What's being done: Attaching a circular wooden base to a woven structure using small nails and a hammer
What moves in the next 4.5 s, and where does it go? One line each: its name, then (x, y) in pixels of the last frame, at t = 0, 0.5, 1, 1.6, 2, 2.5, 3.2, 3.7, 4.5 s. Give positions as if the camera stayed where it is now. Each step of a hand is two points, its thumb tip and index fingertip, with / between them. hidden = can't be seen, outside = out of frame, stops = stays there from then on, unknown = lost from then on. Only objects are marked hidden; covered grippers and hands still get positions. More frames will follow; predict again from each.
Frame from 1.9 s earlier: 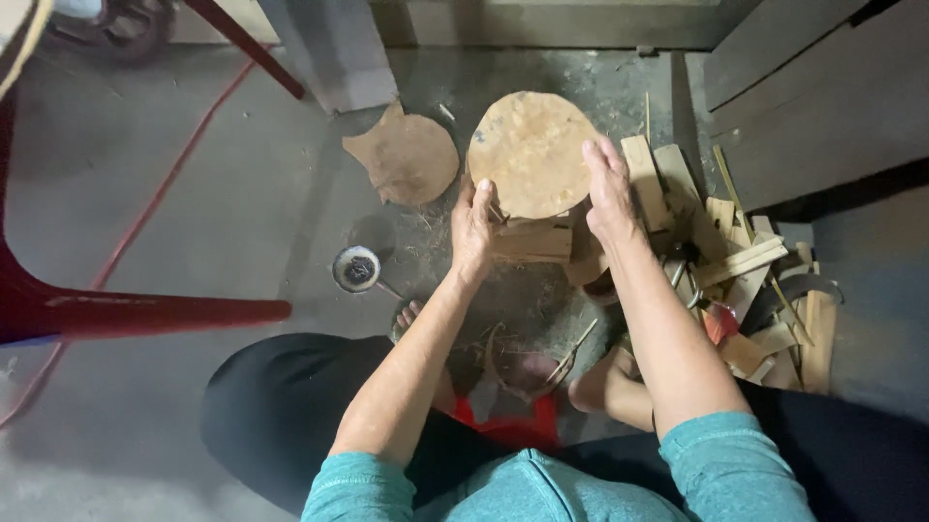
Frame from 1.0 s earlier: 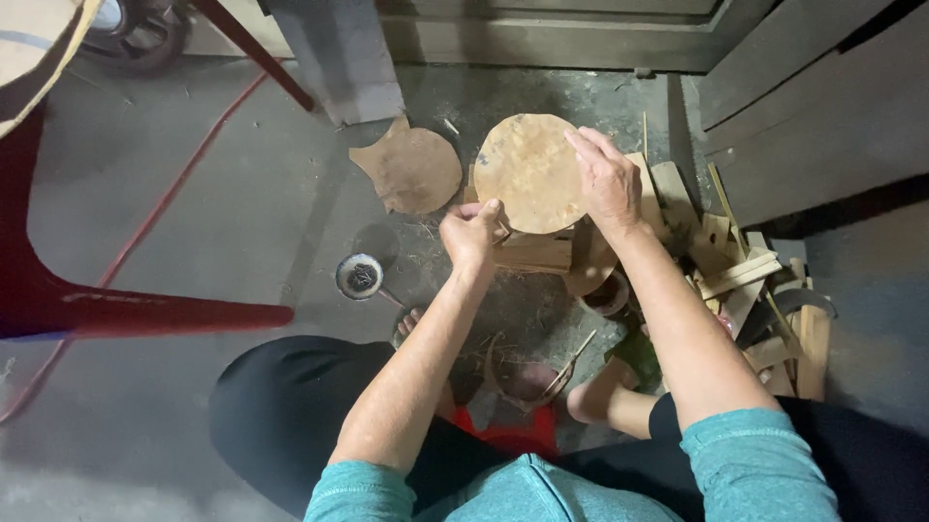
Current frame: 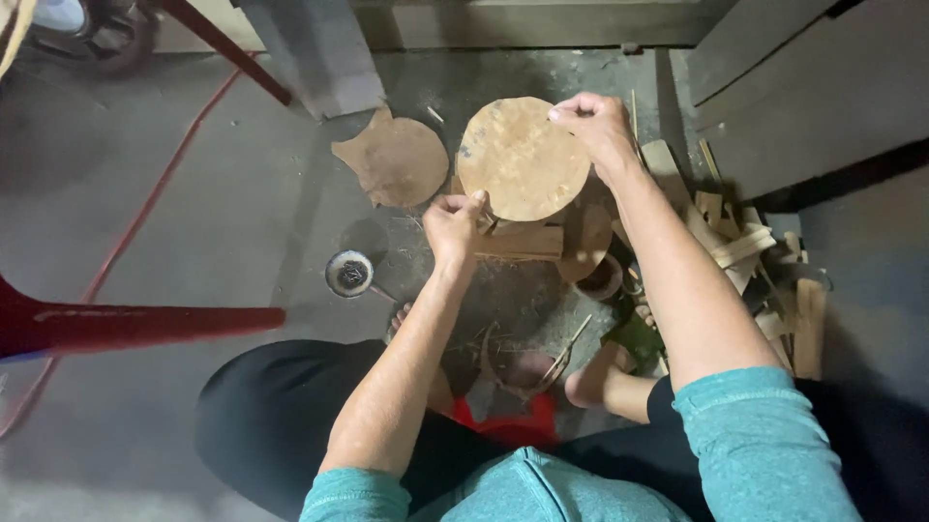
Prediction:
small ceramic bowl of nails: (348, 273) (348, 273) (348, 273) (348, 273) (348, 273) (348, 273) (357, 276) (421, 269) (523, 268)
left hand: (478, 196)/(473, 207) (483, 195)/(473, 204) (480, 189)/(472, 197) (486, 187)/(458, 185) (488, 185)/(463, 180) (433, 171)/(399, 161) (339, 281)/(344, 284) (404, 286)/(396, 276) (506, 284)/(501, 262)
right hand: (557, 117)/(555, 115) (658, 145)/(658, 145) (648, 294)/(650, 289) (573, 349)/(565, 338) (574, 351)/(569, 343) (551, 331)/(545, 327) (578, 328)/(583, 335) (539, 332)/(539, 336) (546, 261)/(547, 259)

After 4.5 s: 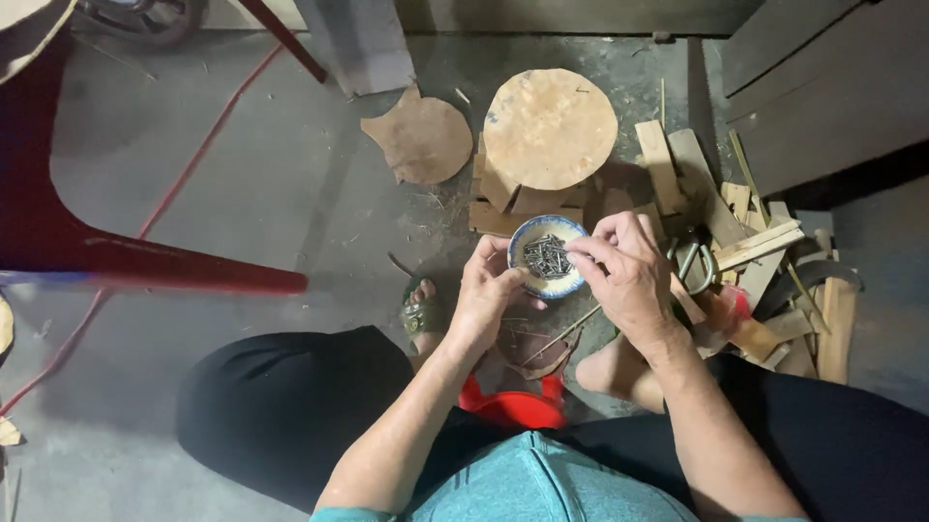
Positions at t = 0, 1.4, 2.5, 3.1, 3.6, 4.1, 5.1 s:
small ceramic bowl of nails: (547, 257) (539, 247) (408, 252) (401, 259) stops
small metal nail: hidden (569, 243) hidden hidden hidden hidden (510, 174)
left hand: (527, 272)/(522, 249) (521, 266)/(515, 243) (379, 271)/(387, 270) (395, 271)/(369, 274) (485, 191)/(472, 150) (491, 162)/(501, 160) (494, 178)/(500, 180)
right hand: (569, 250)/(571, 248) (569, 249)/(575, 249) (581, 234)/(583, 235) (575, 233)/(572, 236) (548, 218)/(550, 187) (552, 182)/(544, 167) (514, 177)/(514, 167)

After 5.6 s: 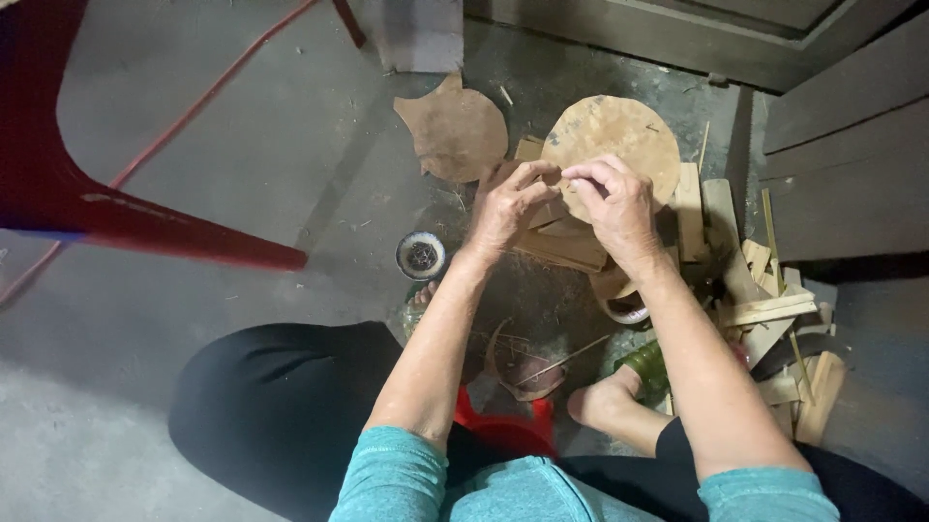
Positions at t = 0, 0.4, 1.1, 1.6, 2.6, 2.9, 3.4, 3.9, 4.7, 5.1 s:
claw hammer with wooden handle: (695, 345) (695, 345) (695, 345) (695, 345) (722, 296) (767, 250) (763, 287) (731, 324) (709, 286) (747, 223)
small metal nail: (560, 177) (556, 184) (559, 185) (567, 198) hidden hidden hidden hidden hidden hidden
right hand: (574, 181)/(565, 175) (566, 182)/(562, 178) (562, 190)/(563, 185) (740, 280)/(730, 273) (691, 303)/(705, 300) (713, 254)/(723, 266) (810, 279)/(779, 292) (690, 298)/(703, 301) (699, 291)/(702, 295) (717, 238)/(729, 195)

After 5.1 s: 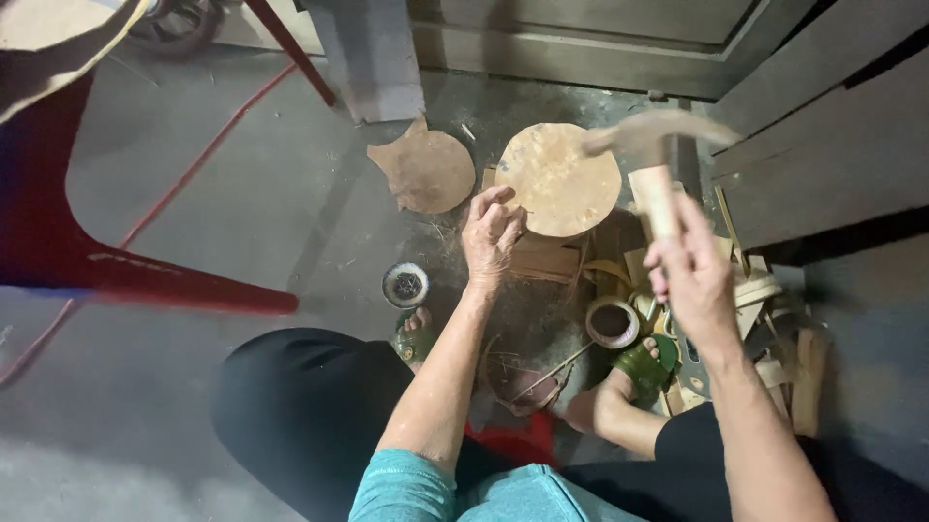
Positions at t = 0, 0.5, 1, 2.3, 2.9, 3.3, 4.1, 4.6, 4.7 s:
claw hammer with wooden handle: (662, 210) (587, 231) (587, 232) (592, 231) (587, 232) (550, 225) (543, 219) stops
small metal nail: hidden hidden hidden (517, 205) hidden hidden hidden (485, 199) (487, 198)
left hand: (525, 212)/(518, 217) (524, 210)/(514, 218) (525, 212)/(513, 219) (522, 210)/(517, 208) (481, 188)/(478, 184) (474, 212)/(467, 211) (477, 210)/(471, 208) (479, 209)/(475, 206) (484, 209)/(480, 206)
right hand: (663, 232)/(669, 193) (607, 262)/(593, 218) (604, 263)/(591, 223) (605, 260)/(595, 221) (598, 259)/(591, 228) (542, 245)/(548, 232) (538, 237)/(547, 216) (546, 224)/(548, 221) (545, 225)/(554, 229)

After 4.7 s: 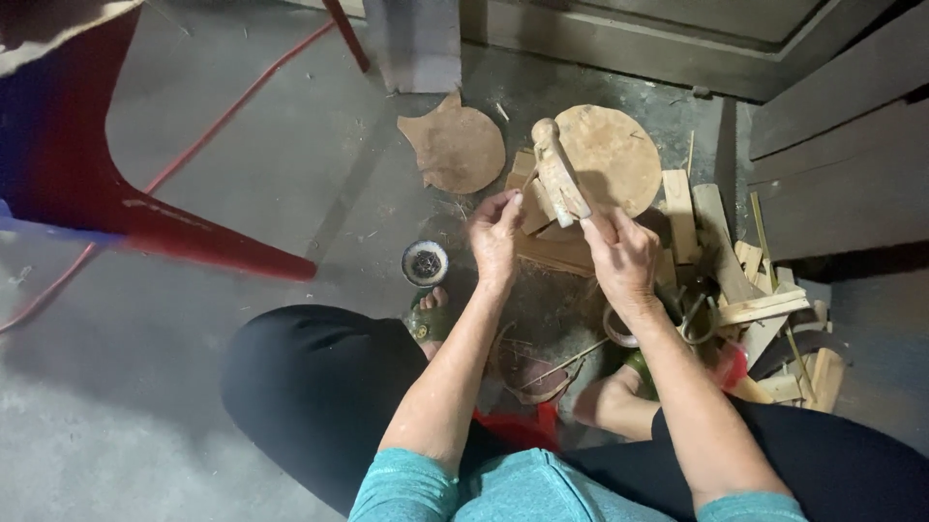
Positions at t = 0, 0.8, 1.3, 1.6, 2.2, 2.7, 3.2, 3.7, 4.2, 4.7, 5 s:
claw hammer with wooden handle: (585, 209) (579, 220) (585, 221) (583, 223) (601, 230) (634, 235) (631, 237) (638, 230) (630, 236) stops
small metal nail: (525, 187) hidden hidden hidden hidden (561, 204) hidden hidden hidden hidden hidden
left hand: (522, 197)/(516, 194) (547, 205)/(546, 198) (553, 205)/(552, 197) (556, 206)/(553, 204) stops
right hand: (586, 221)/(596, 226) (580, 236)/(589, 236) (584, 234)/(590, 231) (581, 234)/(591, 230) (588, 252)/(604, 230) (642, 269)/(646, 236) (641, 267)/(641, 237) (645, 263)/(651, 230) (638, 265)/(640, 236) stops

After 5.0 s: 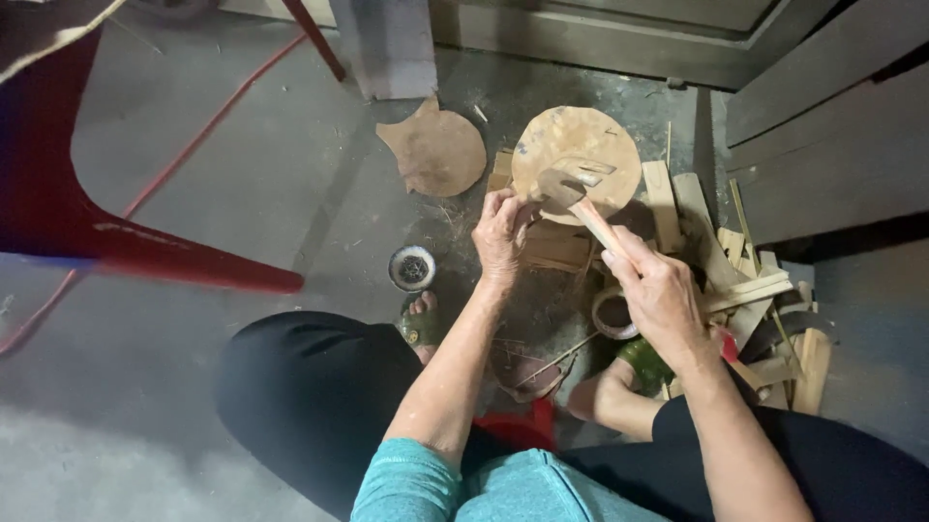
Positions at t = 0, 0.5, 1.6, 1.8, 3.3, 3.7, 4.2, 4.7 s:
claw hammer with wooden handle: (599, 229) (620, 219) (609, 227) (609, 229) (635, 218) (623, 227) (617, 232) (614, 233)
small metal nail: hidden (541, 203) (535, 195) (535, 194) hidden hidden hidden (534, 183)
left hand: (532, 205)/(533, 204) (537, 203)/(533, 202) (531, 201)/(528, 187) (526, 203)/(527, 186) (532, 205)/(528, 195) (529, 195)/(523, 199) (544, 205)/(543, 201) (529, 182)/(523, 183)
right hand: (609, 257)/(609, 229) (627, 250)/(630, 219) (615, 257)/(622, 231) (614, 258)/(618, 232) (637, 248)/(642, 225) (627, 258)/(630, 237) (623, 260)/(628, 236) (619, 260)/(627, 236)

